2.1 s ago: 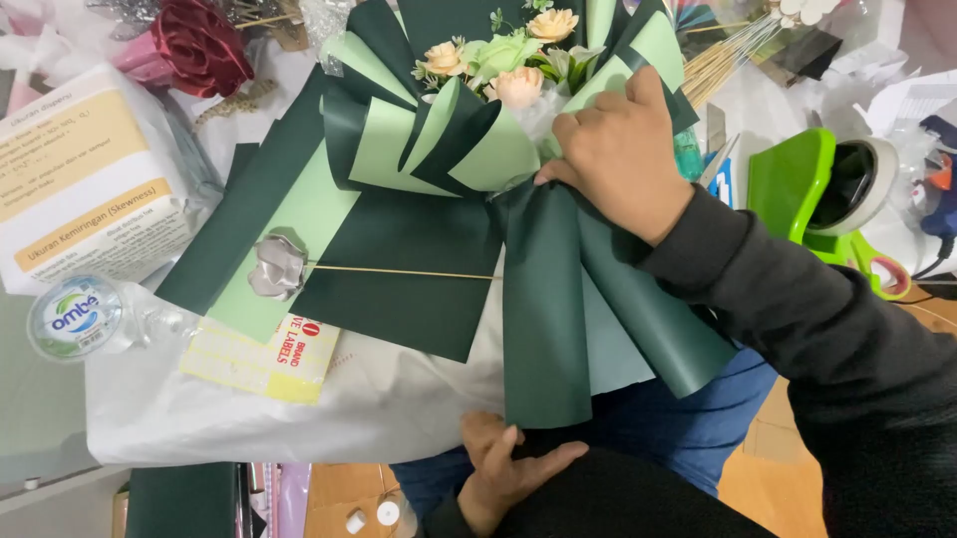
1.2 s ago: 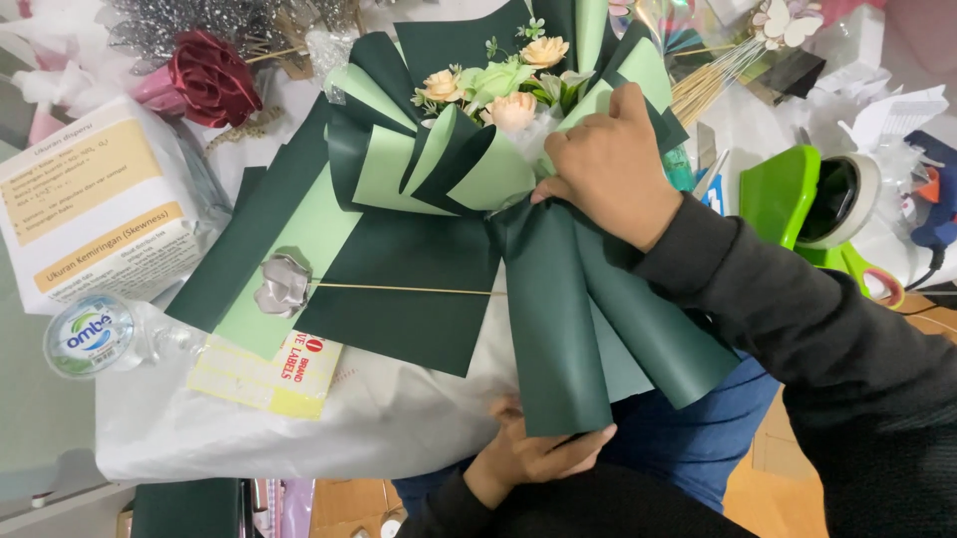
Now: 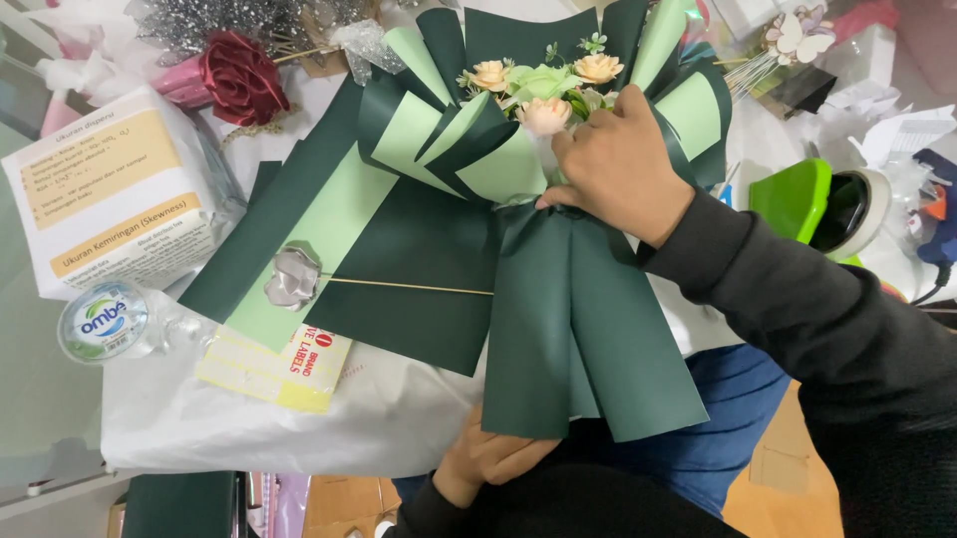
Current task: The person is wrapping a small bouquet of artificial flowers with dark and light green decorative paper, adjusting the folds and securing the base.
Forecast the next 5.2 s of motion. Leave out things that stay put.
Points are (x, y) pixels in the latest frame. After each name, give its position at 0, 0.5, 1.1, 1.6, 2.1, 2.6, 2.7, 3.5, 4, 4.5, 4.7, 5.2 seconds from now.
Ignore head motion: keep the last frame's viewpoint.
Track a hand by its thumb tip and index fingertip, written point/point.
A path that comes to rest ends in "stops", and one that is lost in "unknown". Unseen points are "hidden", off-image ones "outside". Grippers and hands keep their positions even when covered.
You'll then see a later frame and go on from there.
left hand: (546, 428)/(552, 437) (455, 389)/(467, 367) (552, 240)/(541, 204) (596, 251)/(544, 202) (620, 252)/(552, 212) (614, 249)/(551, 220) (616, 249)/(550, 220) (590, 220)/(552, 216) (597, 225)/(556, 211) (581, 223)/(557, 203) (565, 220)/(556, 198) (565, 221)/(549, 207)
right hand: (541, 209)/(594, 164) (541, 205)/(593, 162) (557, 195)/(584, 163) (577, 375)/(593, 344) (531, 429)/(524, 407) (560, 426)/(558, 391) (556, 428)/(551, 396) (540, 500)/(541, 487) (547, 438)/(533, 420) (550, 427)/(545, 403) (554, 426)/(541, 412) (556, 420)/(543, 404)

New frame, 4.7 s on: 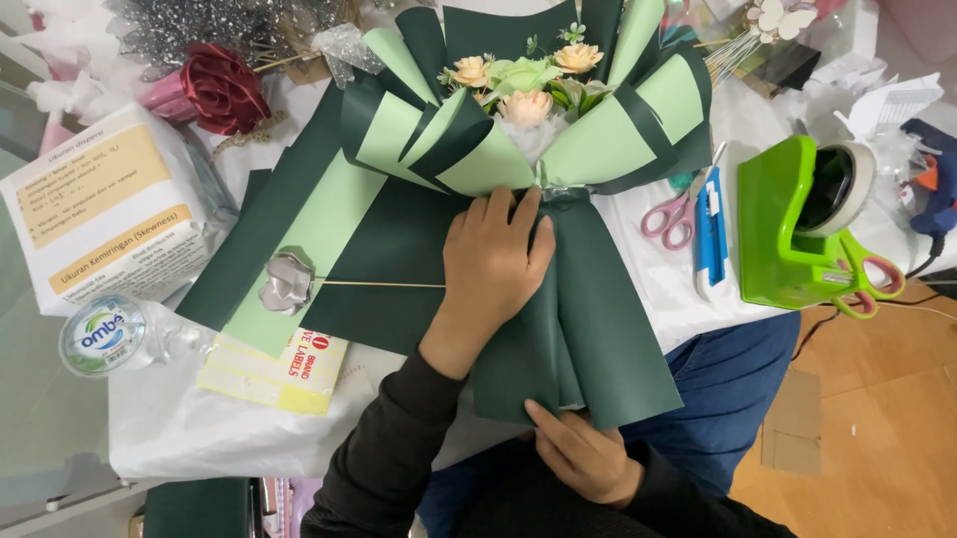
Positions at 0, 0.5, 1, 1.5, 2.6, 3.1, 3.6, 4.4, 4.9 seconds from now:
left hand: (544, 216)/(534, 194) (545, 217)/(529, 204) (529, 211)/(531, 204) (534, 213)/(535, 197) (553, 228)/(534, 200) (528, 221)/(531, 196) (529, 223)/(537, 189) (535, 224)/(544, 196) (532, 234)/(549, 200)
right hand: (547, 420)/(534, 408) (548, 415)/(534, 399) (545, 412)/(530, 405) (555, 412)/(538, 407) (774, 435)/(747, 409) (577, 202)/(556, 201) (571, 214)/(557, 209) (860, 277)/(858, 272) (830, 262)/(825, 267)

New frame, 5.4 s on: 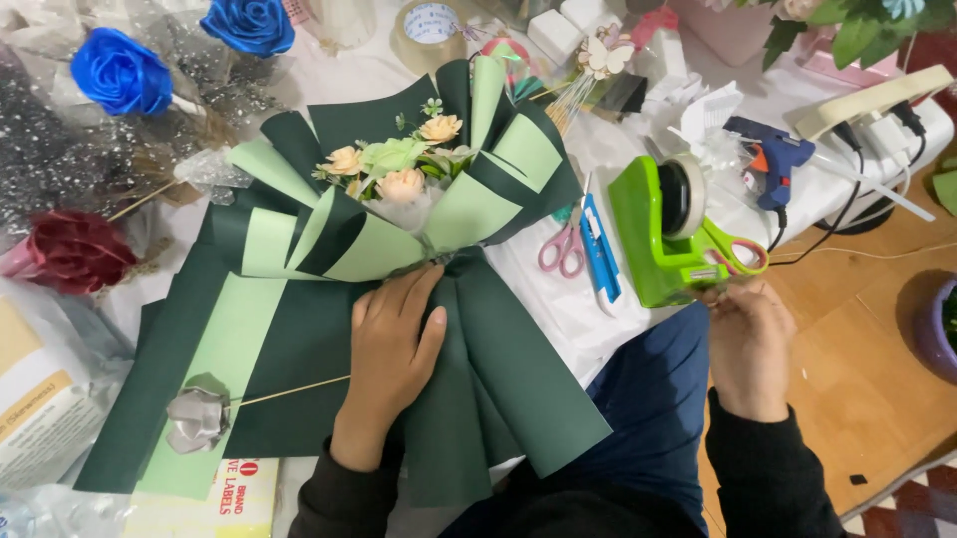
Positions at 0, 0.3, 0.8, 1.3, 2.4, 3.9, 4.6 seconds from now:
strip of clear tape: (709, 287) (694, 300) (687, 295) (690, 294) (692, 291) (695, 287) (506, 279)
right hand: (732, 287)/(735, 311) (713, 303)/(715, 323) (699, 300)/(701, 326) (699, 296)/(695, 313) (714, 285)/(698, 310) (706, 289)/(693, 319) (510, 280)/(517, 290)

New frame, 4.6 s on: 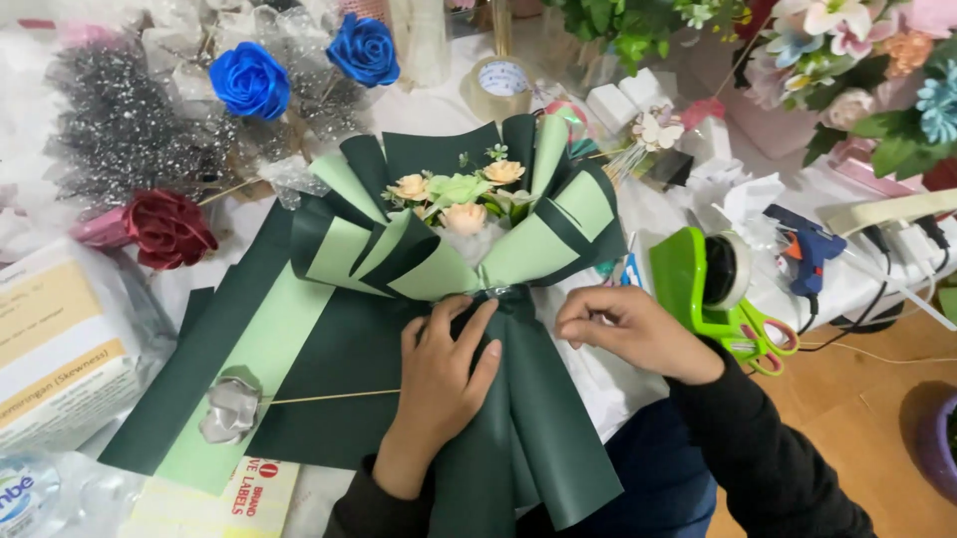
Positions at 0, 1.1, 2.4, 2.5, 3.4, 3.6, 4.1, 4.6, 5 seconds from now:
flower bouquet wrapped in dark and light green paper: (483, 282) (466, 271) (466, 280) (467, 280) (469, 280) (470, 281) (472, 281) stops
strip of clear tape: (558, 329) (489, 318) (477, 289) (476, 290) hidden hidden (478, 293) (488, 286) (487, 288)
left hand: (493, 343)/(493, 306) (493, 344)/(480, 295) (495, 337)/(477, 293) (494, 337)/(476, 294) (496, 341)/(478, 299) (498, 341)/(480, 299) (503, 341)/(486, 300) stops
right hand: (562, 331)/(566, 341) (492, 328)/(523, 326) (484, 286)/(494, 298) (485, 285)/(501, 298) (501, 280)/(514, 288) (494, 281)/(517, 290) (491, 286)/(516, 288) (505, 288)/(509, 296) (503, 287)/(506, 293)

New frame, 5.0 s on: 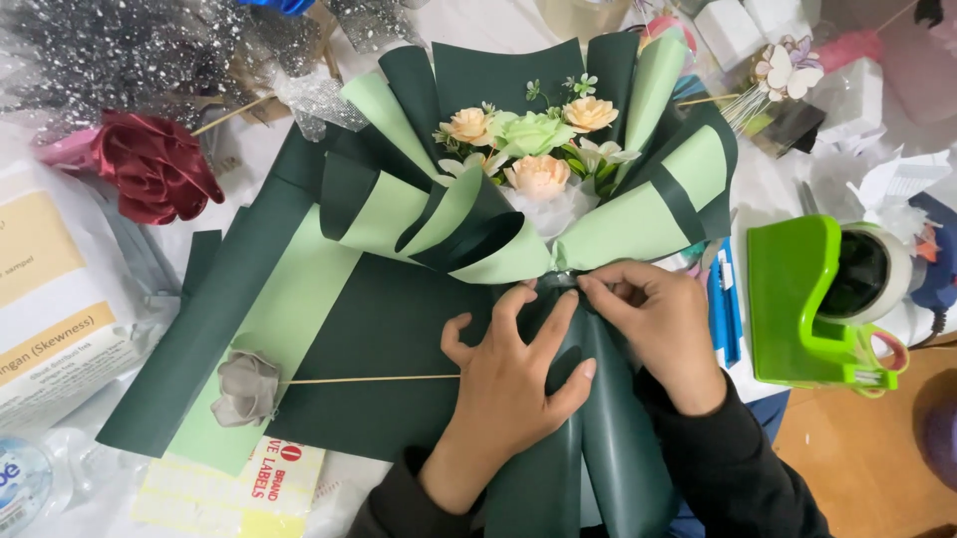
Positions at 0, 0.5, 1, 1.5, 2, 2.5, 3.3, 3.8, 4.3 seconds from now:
flower bouquet wrapped in dark and light green paper: (553, 267) (556, 267) (557, 269) (556, 270) (566, 287) (568, 282) (564, 274) stops
strip of clear tape: hidden hidden hidden hidden hidden hidden (885, 398) (812, 398) (771, 409)
left hand: (584, 361)/(571, 301) (580, 356)/(569, 299) (581, 360)/(568, 293) (584, 358)/(552, 284) (565, 389)/(544, 322) (520, 424)/(493, 355) (477, 334)/(501, 291) (516, 346)/(511, 294) (528, 368)/(517, 301)
right hand: (583, 283)/(585, 288) (586, 283)/(601, 291) (621, 303)/(575, 273) (626, 300)/(573, 280) (664, 340)/(633, 299) (888, 381)/(888, 371) (904, 401)/(897, 431) (832, 412)/(826, 431) (797, 435)/(785, 456)

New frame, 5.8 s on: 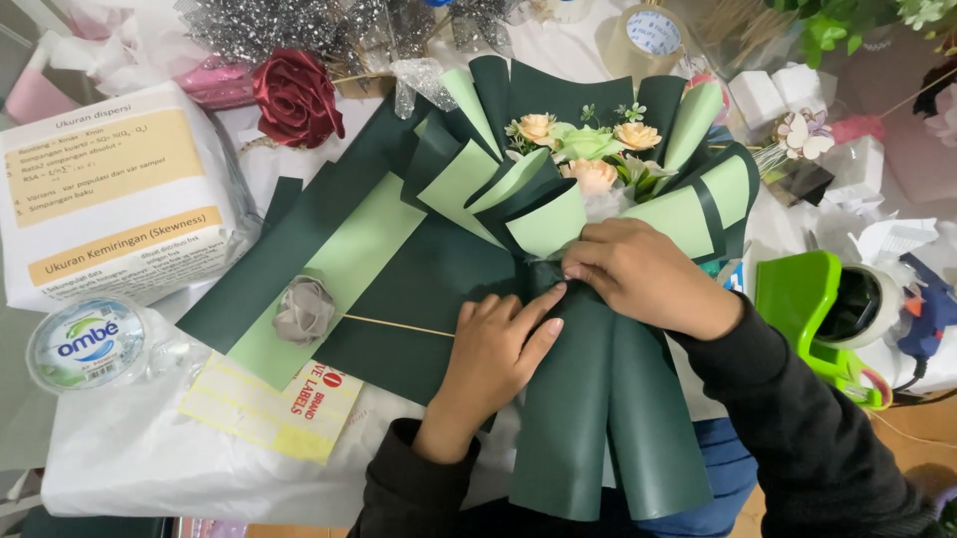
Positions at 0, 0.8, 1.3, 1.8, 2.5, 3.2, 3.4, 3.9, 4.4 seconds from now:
left hand: (561, 325)/(562, 293) (564, 323)/(564, 295) (566, 324)/(564, 298) (566, 325)/(565, 297) (566, 326)/(564, 300) (562, 326)/(560, 300) (561, 325)/(560, 298) (558, 307)/(554, 291) (548, 263)/(536, 271)
right hand: (567, 264)/(581, 282) (569, 277)/(575, 263) (573, 271)/(583, 256) (576, 265)/(591, 256) (588, 245)/(584, 249) (592, 257)/(596, 216) (602, 259)/(611, 222) (636, 264)/(598, 270) (643, 263)/(599, 268)

